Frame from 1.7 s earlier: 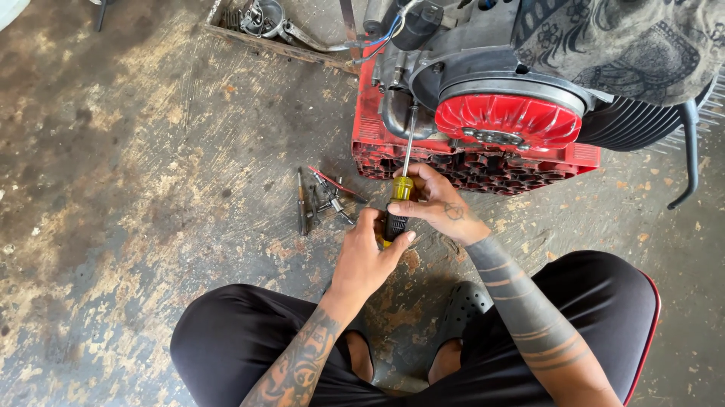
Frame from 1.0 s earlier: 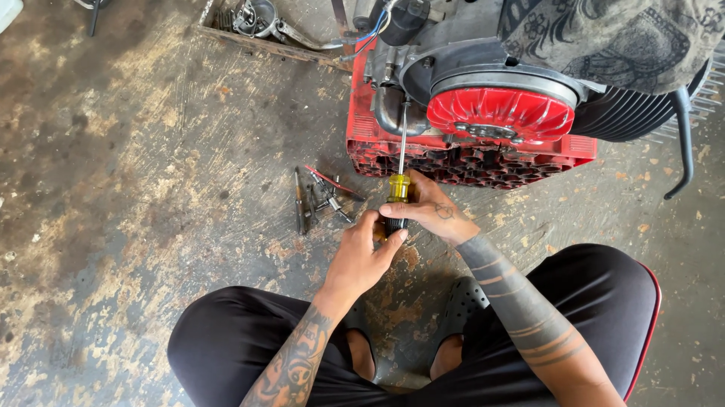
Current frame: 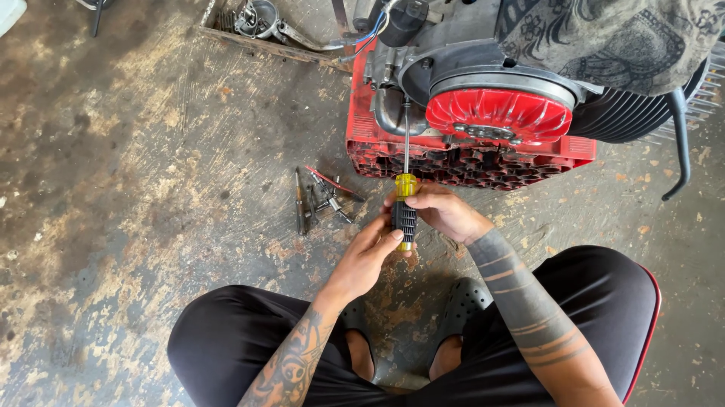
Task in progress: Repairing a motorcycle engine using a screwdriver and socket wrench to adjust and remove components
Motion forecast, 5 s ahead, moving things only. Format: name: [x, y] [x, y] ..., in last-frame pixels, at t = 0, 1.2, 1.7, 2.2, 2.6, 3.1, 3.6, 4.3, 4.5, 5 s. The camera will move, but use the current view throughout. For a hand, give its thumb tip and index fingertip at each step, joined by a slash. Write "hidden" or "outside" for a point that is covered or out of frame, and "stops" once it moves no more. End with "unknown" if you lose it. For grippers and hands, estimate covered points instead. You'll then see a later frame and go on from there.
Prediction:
yellow and black screwdriver: [406, 189] [424, 195] [426, 189] [435, 191] [441, 190] [442, 189] [442, 186] [491, 218] [483, 227] [450, 242]
curved gray metal cover: [392, 116] [392, 116] [392, 116] [397, 116] [396, 116] [396, 122] [392, 125] [399, 145] [401, 161] [372, 229]
left hand: [401, 231]/[412, 228] [406, 138]/[387, 78] [407, 136]/[391, 84] [404, 143]/[390, 89] [402, 144]/[389, 94] [399, 147]/[387, 103] [400, 147]/[383, 113] [387, 146]/[393, 118] [382, 166]/[390, 138] [363, 233]/[365, 217]
right hand: [406, 200]/[389, 203] [415, 207]/[416, 204] [417, 199]/[417, 197] [428, 200]/[425, 201] [434, 201]/[431, 199] [435, 200]/[431, 200] [433, 199]/[431, 202] [490, 235]/[490, 230] [483, 244]/[483, 237] [455, 253]/[457, 248]

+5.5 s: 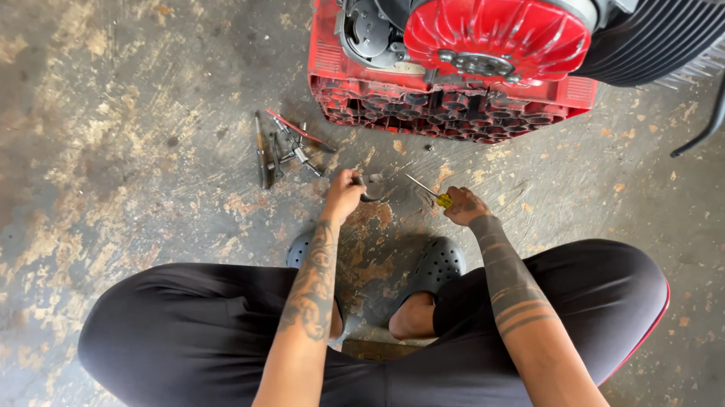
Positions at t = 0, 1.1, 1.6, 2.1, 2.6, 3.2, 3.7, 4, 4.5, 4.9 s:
yellow and black screwdriver: [443, 200] [433, 201] [431, 200] [430, 199] [424, 193] [414, 189] [435, 213] stops
Y-shaped socket wrench: [296, 149] [296, 149] [296, 149] [296, 149] [285, 149] [294, 159] [411, 207] [406, 213] [406, 157] [381, 133]
left hand: [366, 189]/[361, 179] [339, 189]/[336, 185] [330, 177]/[320, 183] [326, 172]/[324, 183] [285, 156]/[276, 165] [284, 147]/[273, 157] [354, 186]/[350, 220] [347, 164]/[352, 209] [351, 162]/[354, 173] [349, 183]/[350, 168]
right hand: [448, 210]/[448, 201] [435, 210]/[439, 196] [432, 211]/[437, 193] [429, 206]/[435, 189] [421, 193]/[426, 177] [416, 189]/[421, 174] [426, 196]/[401, 166] [421, 213]/[398, 178] [407, 164]/[406, 136] [381, 136]/[385, 110]

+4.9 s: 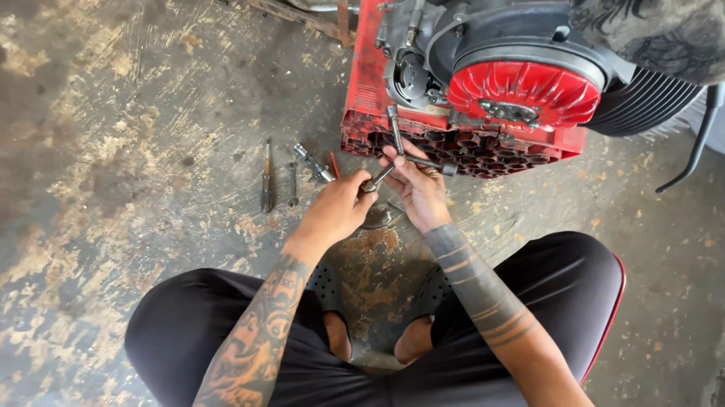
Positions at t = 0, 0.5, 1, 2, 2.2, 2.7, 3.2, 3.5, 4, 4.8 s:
Y-shaped socket wrench: [402, 157] [394, 148] [395, 144] [387, 145] [387, 145] [394, 149] [391, 150] [387, 144] [420, 171] [420, 160]
left hand: [372, 199]/[371, 187] [352, 176]/[356, 159] [349, 171]/[352, 154] [346, 165]/[345, 147] [344, 163]/[344, 143] [365, 160]/[368, 137] [373, 162]/[375, 137] [368, 155]/[374, 135] [363, 145]/[369, 130] [379, 150]/[375, 139]
right hand: [400, 161]/[403, 139] [393, 151]/[388, 136] [393, 147]/[388, 135] [376, 142]/[385, 126] [382, 136]/[381, 128] [389, 126]/[376, 136] [379, 122]/[372, 129] [367, 152]/[387, 129] [426, 150]/[419, 149] [434, 134]/[424, 128]

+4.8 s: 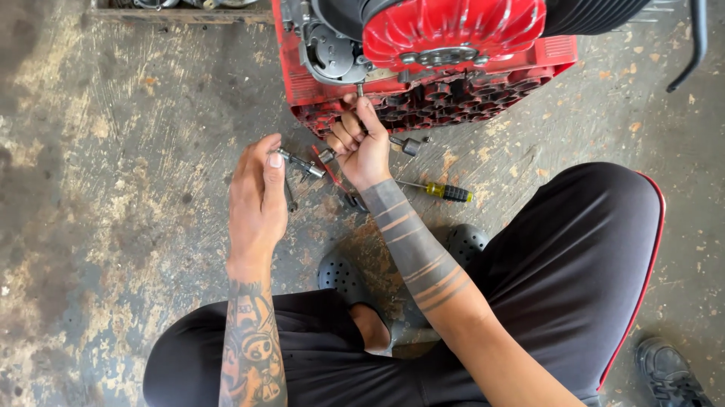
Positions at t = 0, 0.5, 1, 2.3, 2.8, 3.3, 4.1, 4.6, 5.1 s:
Y-shaped socket wrench: [366, 129] [368, 128] [367, 133] [332, 165] [304, 155] [308, 135] [294, 140] [312, 148] [317, 148]
left hand: [272, 156]/[279, 138] [274, 159]/[281, 140] [281, 152]/[280, 133] [299, 197]/[289, 193] [276, 181]/[273, 188] [283, 160]/[271, 144] [283, 170]/[283, 154] [281, 170]/[288, 155] [278, 166]/[285, 153]
right hand: [363, 99]/[349, 96] [361, 100]/[351, 103] [350, 127]/[357, 117] [314, 152]/[313, 148] [305, 132]/[292, 122] [317, 112]/[298, 101] [284, 146]/[290, 100] [330, 123]/[310, 124] [321, 121]/[310, 124]

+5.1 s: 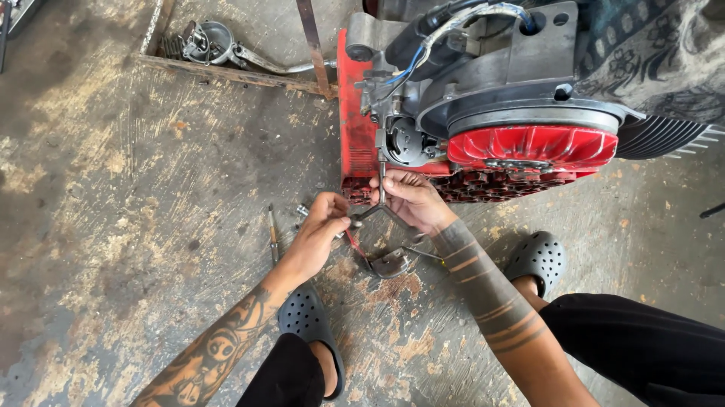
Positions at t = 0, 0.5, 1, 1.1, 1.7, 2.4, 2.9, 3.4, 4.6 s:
left hand: [346, 217]/[350, 205] [360, 216]/[368, 204] [363, 211]/[369, 204] [362, 204]/[367, 203] [367, 217]/[370, 209] [368, 231]/[367, 209] [358, 218]/[362, 208] [376, 209]/[380, 203] [383, 212]/[377, 215]
right hand: [388, 181]/[375, 182] [387, 184]/[375, 181] [388, 185]/[375, 186] [389, 186]/[377, 187] [388, 183]/[378, 188] [381, 187]/[383, 191] [387, 185]/[375, 188] [386, 183]/[390, 191] [388, 180]/[392, 189]

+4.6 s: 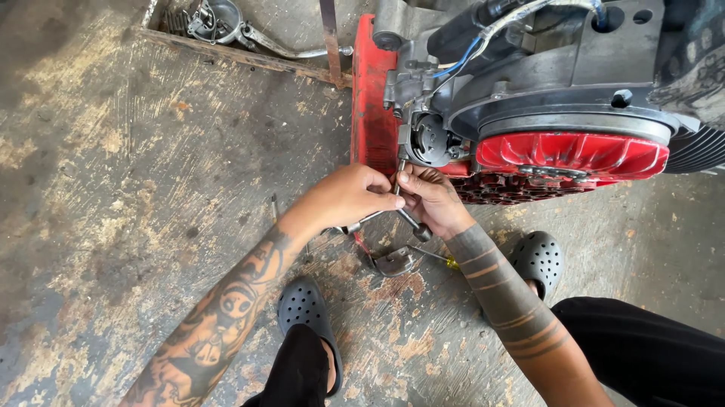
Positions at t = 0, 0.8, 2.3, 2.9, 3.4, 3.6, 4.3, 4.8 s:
Y-shaped socket wrench: [394, 203] [388, 194] [403, 210] [402, 212] [402, 218] [400, 222] [415, 248] [416, 251]
left hand: [399, 205]/[389, 208] [399, 201]/[387, 211] [405, 199]/[402, 213] [409, 200]/[409, 215] [406, 184]/[398, 195] [402, 175]/[401, 172] [407, 166]/[405, 164] [402, 166]/[405, 167]
right hand: [402, 172]/[405, 182] [399, 177]/[389, 173] [415, 181]/[404, 176] [411, 181]/[407, 181] [412, 182]/[408, 188] [411, 188]/[407, 194] [423, 217]/[420, 223] [425, 220]/[423, 226]

